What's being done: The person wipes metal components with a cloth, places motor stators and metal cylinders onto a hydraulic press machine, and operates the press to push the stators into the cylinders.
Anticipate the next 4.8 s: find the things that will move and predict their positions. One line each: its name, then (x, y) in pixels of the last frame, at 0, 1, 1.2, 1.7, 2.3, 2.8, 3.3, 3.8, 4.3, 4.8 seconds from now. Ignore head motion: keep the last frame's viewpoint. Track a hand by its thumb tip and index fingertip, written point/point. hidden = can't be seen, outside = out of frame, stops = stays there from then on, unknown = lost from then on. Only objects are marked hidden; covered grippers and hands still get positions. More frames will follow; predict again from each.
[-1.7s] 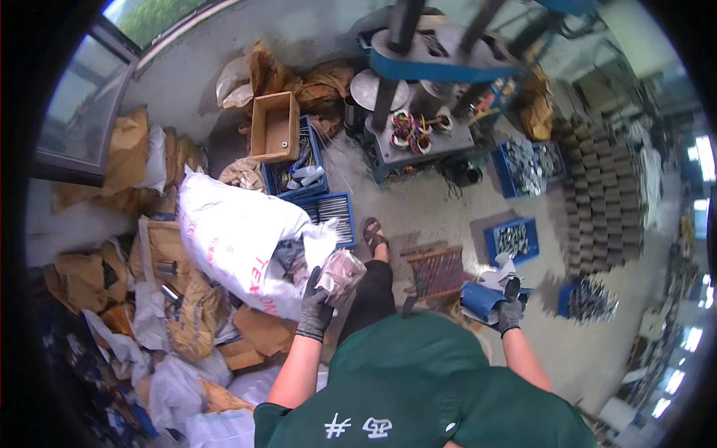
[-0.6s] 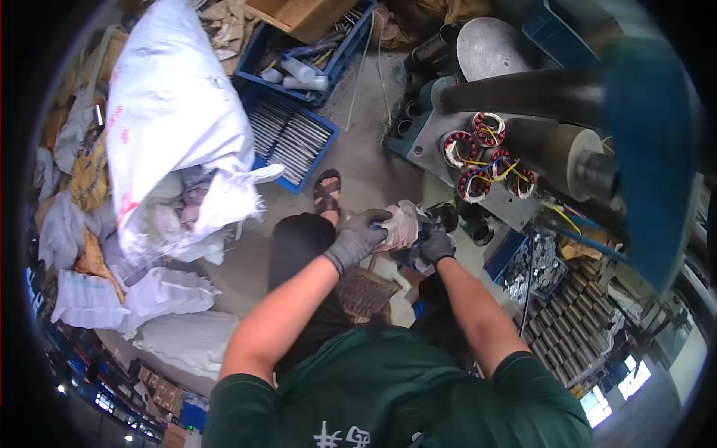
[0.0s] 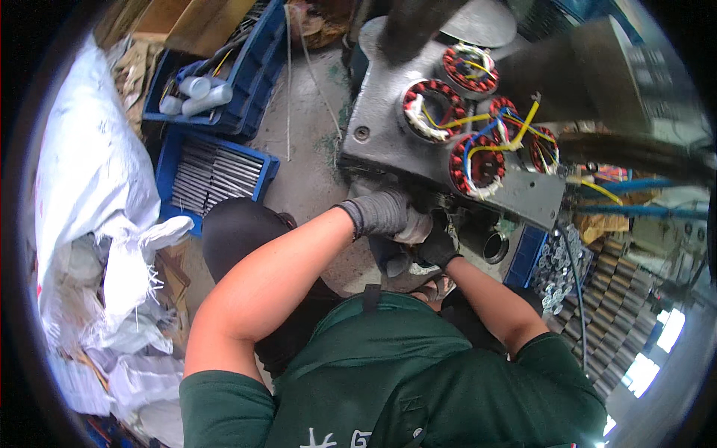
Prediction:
pinkish-grey wrapping cloth: (414, 226) (339, 211) (346, 222) (365, 235) (357, 212) (330, 208) (357, 232) (349, 238) (366, 231) (365, 229)
blue and white wrapping cloth: hidden (427, 246) (427, 246) (427, 246) (427, 246) (427, 246) (427, 246) (421, 205) (411, 208) (394, 209)
steel cylinder sleeve: hidden hidden hidden hidden hidden (378, 208) (384, 222) stops
left hand: (399, 225)/(405, 211) (314, 209)/(310, 193) (315, 230)/(319, 215) (370, 225)/(373, 196) (352, 187)/(346, 182) (341, 178)/(330, 177) (360, 200)/(366, 184) (384, 200)/(376, 176) (388, 197)/(383, 175) (377, 186)/(371, 167)
right hand: (409, 239)/(419, 212) (366, 202)/(370, 188) (356, 203)/(363, 187) (381, 214)/(381, 207) (386, 208)/(387, 194) (393, 199)/(389, 187) (402, 205)/(406, 197) (430, 195)/(437, 182) (444, 197)/(432, 181) (437, 198)/(441, 184)

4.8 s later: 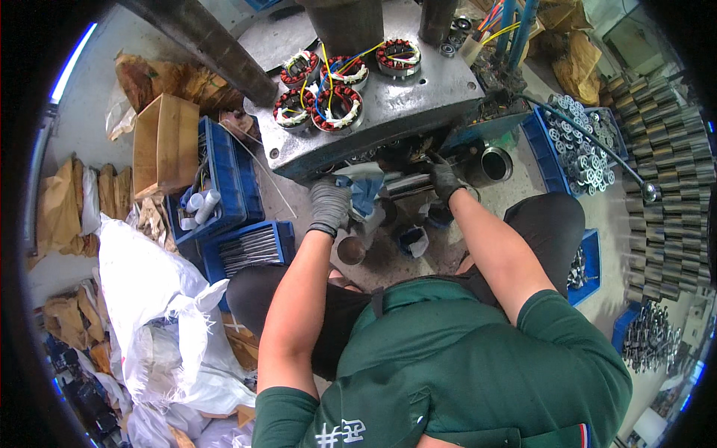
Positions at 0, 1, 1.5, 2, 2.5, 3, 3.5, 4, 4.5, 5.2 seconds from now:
pinkish-grey wrapping cloth: (365, 224) (363, 231) (367, 242) (326, 155) (175, 297) (196, 335) (190, 333) hidden hidden hidden
blue and white wrapping cloth: (363, 190) (346, 228) (400, 203) (352, 167) (155, 308) (197, 331) (195, 335) stops
blue and white wrapping cloth: (413, 241) (421, 235) (402, 177) (356, 192) (154, 296) (205, 334) (201, 341) hidden hidden hidden
motor stator with red windings and wires: (336, 109) (336, 109) (336, 109) (336, 109) (336, 109) (336, 109) (336, 109) (336, 109) (333, 107) (415, 162)
left hand: (347, 186)/(337, 177) (368, 199)/(355, 193) (391, 186)/(383, 152) (365, 191)/(326, 168) (166, 301)/(148, 286) (197, 343)/(191, 338) (190, 343)/(185, 339) (191, 355)/(186, 348) (259, 206)/(249, 180) (406, 184)/(403, 138)
right hand: (417, 165)/(414, 153) (425, 227)/(425, 217) (396, 161)/(390, 142) (361, 149)/(338, 149) (289, 225)/(264, 193) (446, 193)/(437, 186) (443, 145)/(436, 140) (390, 117)/(380, 88) (345, 135)/(343, 112) (431, 112)/(404, 127)

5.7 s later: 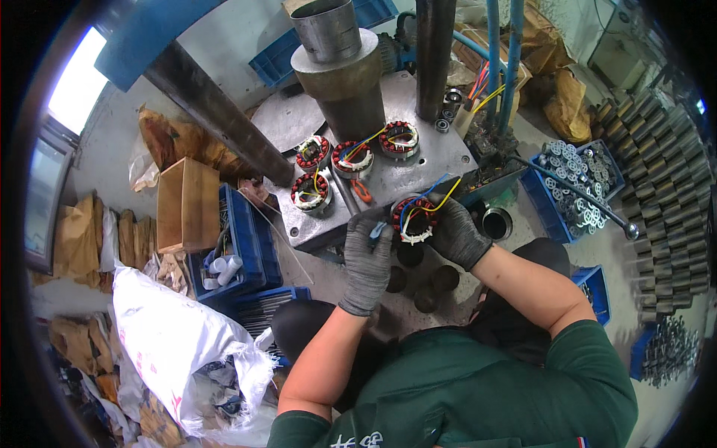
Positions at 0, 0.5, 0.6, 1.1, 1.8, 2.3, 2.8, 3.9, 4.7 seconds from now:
motor stator with red windings and wires: (413, 220) (411, 225) (411, 227) (404, 231) (424, 227) (418, 240) (384, 200) outside (314, 0)
press lever with ball knob: (578, 189) (578, 189) (578, 189) (578, 189) (578, 189) (578, 189) (541, 170) (543, 135) (556, 160)
small blue-grey tool: (378, 230) (403, 227) (402, 228) (394, 234) (383, 243) hidden hidden hidden hidden
left hand: (392, 231)/(384, 218) (396, 235)/(396, 221) (397, 236)/(398, 224) (399, 234)/(386, 214) (399, 243)/(393, 223) (424, 269)/(420, 237) (393, 230)/(386, 187) (324, 11)/(307, 9) (316, 15)/(300, 13)
right hand: (428, 196)/(410, 199) (428, 201)/(405, 202) (422, 209)/(404, 203) (408, 249)/(400, 213) (438, 192)/(415, 203) (428, 197)/(408, 207) (564, 230)/(565, 201) (585, 79)/(588, 76) (608, 153)/(610, 146)

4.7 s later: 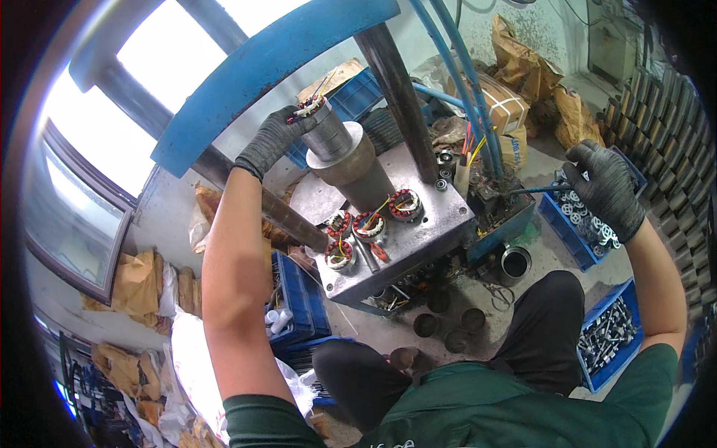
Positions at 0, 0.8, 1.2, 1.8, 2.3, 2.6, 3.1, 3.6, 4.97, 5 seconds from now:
steel cylinder sleeve: (473, 320) (473, 320) (473, 320) (473, 320) (473, 320) (476, 318) (481, 313) (469, 282) (424, 211) (424, 211)
press lever with ball knob: (549, 188) (545, 192) (543, 190) (543, 202) (561, 213) stops
small blue-grey tool: hidden hidden hidden hidden (295, 279) (291, 279) (297, 274) (304, 266) hidden hidden
left hand: (314, 121)/(305, 117) (320, 120)/(312, 114) (323, 119)/(312, 114) (321, 132)/(285, 110) (305, 269)/(280, 264) (299, 270)/(279, 274) (306, 265)/(288, 267) (313, 265)/(295, 262) (414, 285)/(390, 243) (414, 285)/(392, 243)
right hand: (571, 167)/(573, 160) (573, 173)/(575, 162) (567, 165)/(570, 156) (566, 211)/(565, 195) (483, 314)/(479, 303) (477, 325)/(474, 320) (486, 314)/(481, 307) (477, 291)/(471, 284) (422, 265)/(422, 256) (431, 259)/(431, 251)

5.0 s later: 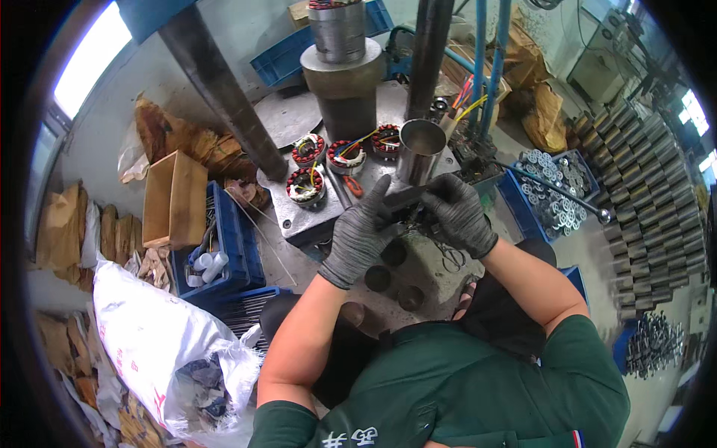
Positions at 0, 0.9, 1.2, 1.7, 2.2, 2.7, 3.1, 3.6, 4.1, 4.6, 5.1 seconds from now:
steel cylinder sleeve: (419, 151) (419, 151) (419, 151) (419, 151) (419, 151) (417, 151) (413, 147) (361, 91) (245, 7) outside outside
press lever with ball knob: (552, 187) (552, 187) (552, 187) (552, 187) (552, 187) (548, 183) (541, 149) (526, 136) stops
left hand: (395, 230)/(384, 177) (412, 215)/(409, 192) (441, 245)/(436, 201) (432, 263)/(447, 214) (434, 259)/(447, 209) (424, 191)/(380, 148) (402, 144)/(398, 136) (364, 108)/(328, 87) outside outside outside
right hand: (424, 202)/(423, 194) (576, 236)/(582, 225) (463, 249)/(461, 230) (443, 262)/(441, 254) (449, 258)/(449, 245) (584, 209)/(589, 194) (589, 116)/(591, 106) (560, 74)/(559, 64) (558, 79)/(556, 71) (555, 86)/(550, 66) (555, 87)/(550, 69)

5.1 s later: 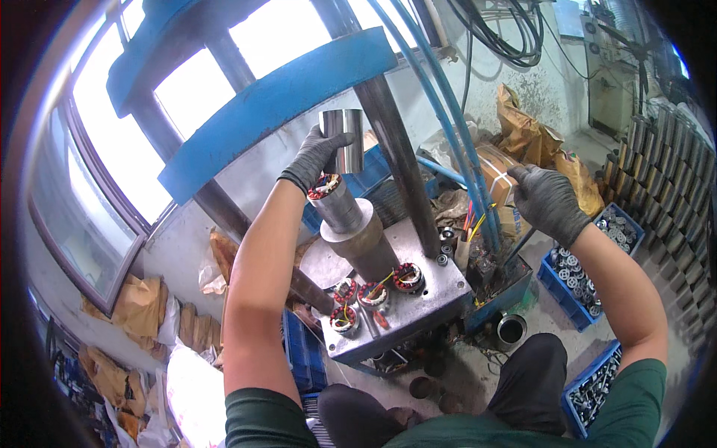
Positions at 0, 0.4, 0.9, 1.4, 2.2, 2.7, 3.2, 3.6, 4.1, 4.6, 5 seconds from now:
steel cylinder sleeve: (342, 141) (320, 151) (319, 144) (319, 158) (316, 161) (321, 164) stops
press lever with ball knob: (520, 244) (525, 253) (534, 264) (536, 266) (538, 284) (546, 296) (548, 297) (547, 297) (548, 296) (544, 294) (536, 237)
left hand: (350, 135)/(341, 129) (333, 148)/(311, 132) (328, 136)/(313, 131) (336, 157)/(307, 140) (335, 175)/(301, 165) (351, 193)/(320, 182) (351, 195)/(328, 186) (348, 194)/(329, 185) (351, 196)/(327, 184) stops
right hand: (521, 189)/(513, 170) (540, 216)/(534, 197) (559, 248)/(554, 228) (566, 252)/(562, 236) (571, 331)/(563, 325) (562, 354)/(571, 347) (562, 353)/(563, 347) (560, 353)/(567, 349) (563, 350)/(566, 345) (567, 342)/(564, 335) (541, 182)/(536, 171)

